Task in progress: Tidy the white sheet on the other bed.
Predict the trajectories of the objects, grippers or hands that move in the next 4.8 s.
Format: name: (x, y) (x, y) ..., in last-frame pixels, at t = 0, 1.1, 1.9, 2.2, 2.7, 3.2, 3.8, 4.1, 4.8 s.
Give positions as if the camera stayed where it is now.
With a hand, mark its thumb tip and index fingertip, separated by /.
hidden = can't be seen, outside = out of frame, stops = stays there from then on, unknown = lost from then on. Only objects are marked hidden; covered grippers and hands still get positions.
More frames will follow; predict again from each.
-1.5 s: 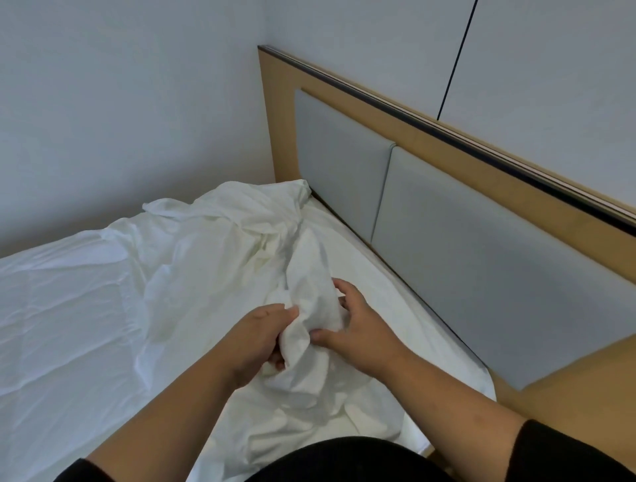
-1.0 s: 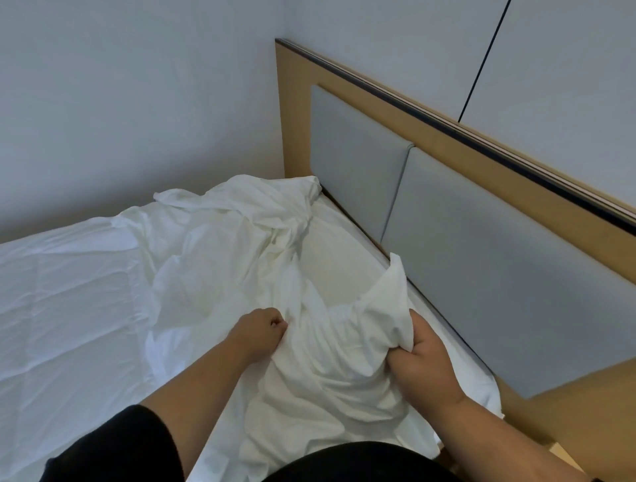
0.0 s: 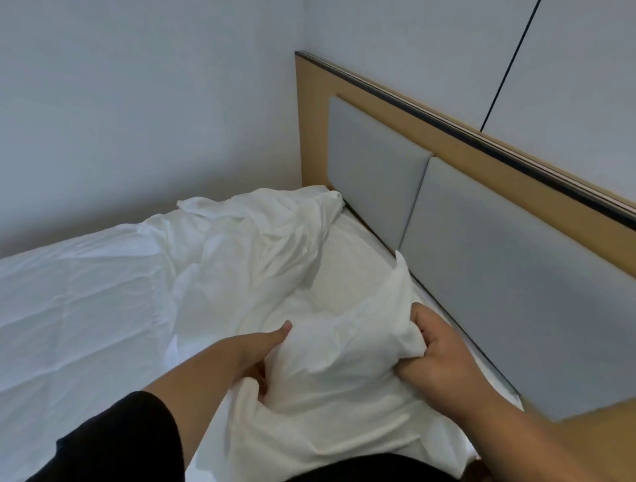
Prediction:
white sheet: (293, 328) (414, 282) (387, 275) (366, 276) (402, 298) (391, 271) (391, 276) (374, 295) (384, 298)
left hand: (304, 327)/(276, 375) (530, 358)/(526, 308) (462, 304)/(463, 294) (424, 292)/(415, 283) (397, 273)/(401, 282) (446, 326)/(420, 321) (511, 373)/(501, 370) (463, 355)/(436, 333) (409, 332)/(413, 329)
right hand: (398, 363)/(387, 336) (513, 356)/(524, 313) (480, 317)/(471, 313) (476, 305)/(476, 306) (505, 309)/(498, 303) (505, 331)/(491, 324) (507, 320)/(487, 340) (538, 383)/(520, 373) (531, 381)/(533, 370)

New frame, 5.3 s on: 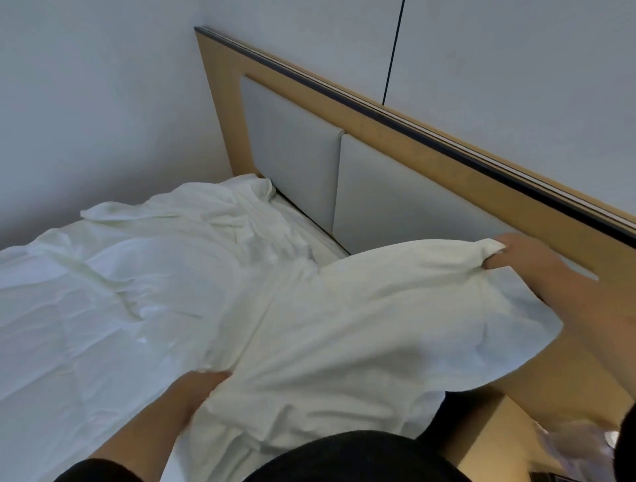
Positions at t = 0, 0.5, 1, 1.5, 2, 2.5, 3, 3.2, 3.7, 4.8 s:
white sheet: (288, 313) (289, 320) (297, 282) (299, 255) (292, 286) (269, 293) (273, 282) (270, 285) (271, 276) (264, 275)
left hand: (245, 378)/(229, 384) (285, 304)/(279, 340) (325, 274)/(324, 269) (359, 247)/(363, 251) (269, 325)/(258, 332) (249, 325)/(256, 320) (170, 371)/(137, 375) (199, 384)/(168, 382) (213, 311)/(189, 317) (176, 305)/(162, 309)
right hand: (486, 264)/(494, 272) (427, 372)/(416, 347) (468, 346)/(475, 341) (371, 276)/(367, 256) (385, 314)/(370, 304) (333, 331)/(346, 318) (370, 216)/(386, 226) (362, 235)/(359, 239) (370, 261)/(370, 265) (364, 238)/(380, 238)

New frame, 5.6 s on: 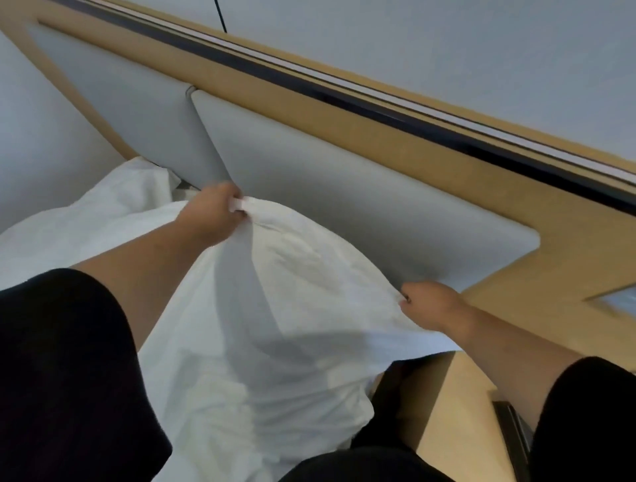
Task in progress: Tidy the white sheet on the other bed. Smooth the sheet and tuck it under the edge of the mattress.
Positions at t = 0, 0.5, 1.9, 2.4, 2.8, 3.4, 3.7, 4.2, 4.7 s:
white sheet: (253, 308) outside stops
left hand: (245, 213)/(238, 202) (209, 405)/(208, 405) unknown
right hand: (406, 299)/(413, 305) (312, 313)/(311, 322) unknown

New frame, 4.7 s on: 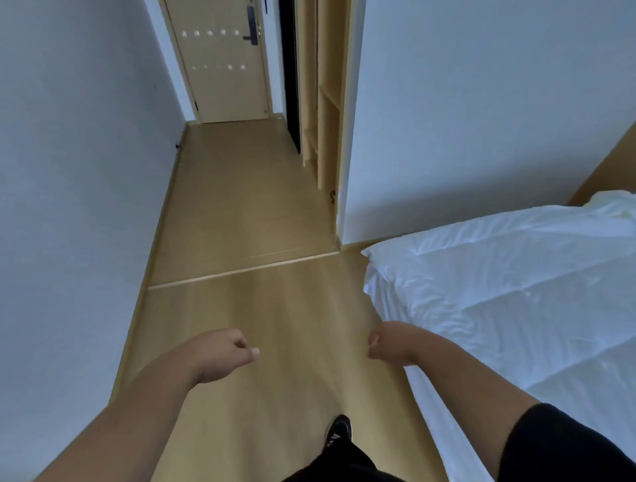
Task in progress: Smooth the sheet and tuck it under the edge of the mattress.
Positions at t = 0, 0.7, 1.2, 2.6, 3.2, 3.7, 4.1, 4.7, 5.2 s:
white sheet: (611, 207) (611, 207) (611, 207) (611, 207) (611, 207) (611, 207) (611, 207) outside outside
left hand: (258, 351)/(247, 357) (288, 187)/(281, 192) (344, 140)/(341, 143) (535, 108)/(531, 112) (606, 103)/(602, 105) outside outside outside outside
right hand: (368, 349)/(376, 346) (344, 191)/(350, 197) (377, 162)/(382, 169) (544, 128)/(547, 136) (627, 120)/(625, 125) outside outside outside outside

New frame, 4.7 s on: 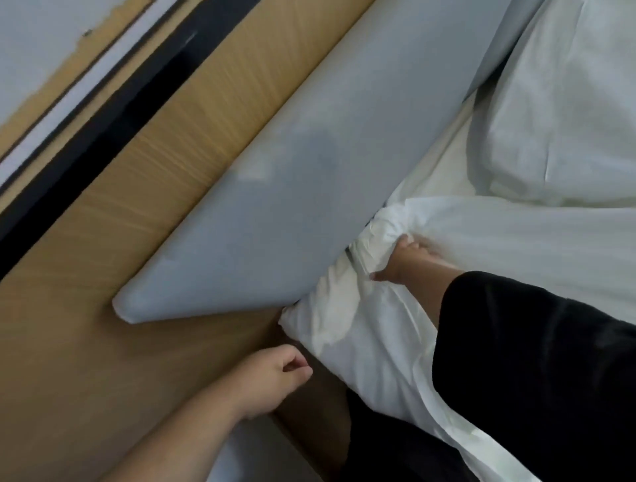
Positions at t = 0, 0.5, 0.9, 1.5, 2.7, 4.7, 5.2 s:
white sheet: (527, 219) (544, 252) (601, 245) (616, 307) outside (635, 296) (627, 308)
left hand: (309, 368)/(307, 373) (321, 318)/(320, 330) (397, 247)/(422, 311) (506, 391)/(507, 386) outside outside outside
right hand: (371, 276)/(409, 236) (419, 290)/(409, 288) (459, 407)/(453, 401) outside outside unknown

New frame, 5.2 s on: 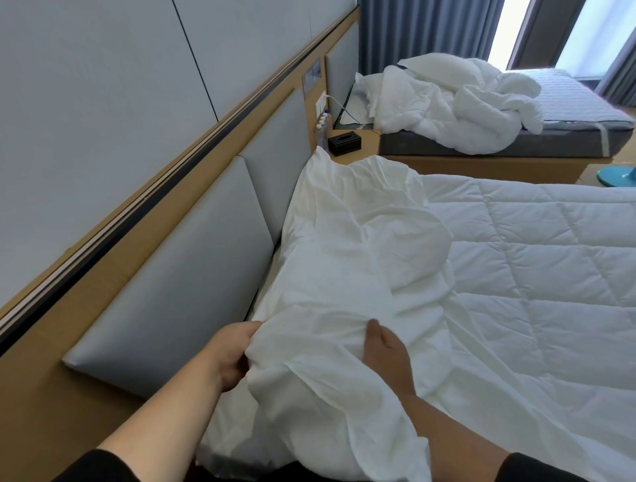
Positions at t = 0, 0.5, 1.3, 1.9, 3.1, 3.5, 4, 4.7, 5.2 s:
white sheet: (353, 293) (364, 294) (373, 303) (356, 325) (341, 288) (341, 288) (341, 288) (334, 321) (345, 319)
left hand: (278, 337)/(286, 341) (283, 313)/(292, 318) (289, 334)/(278, 334) (197, 388)/(212, 386) (384, 415)/(384, 427) (426, 402)/(429, 414) (428, 373)/(431, 384) (393, 392)/(396, 398) (465, 400)/(471, 413)
right hand: (374, 316)/(358, 335) (374, 370)/(365, 367) (238, 437)/(244, 423) (102, 458)/(128, 438) outside outside (546, 393)/(555, 414) (453, 365)/(445, 391) (425, 374)/(413, 382)

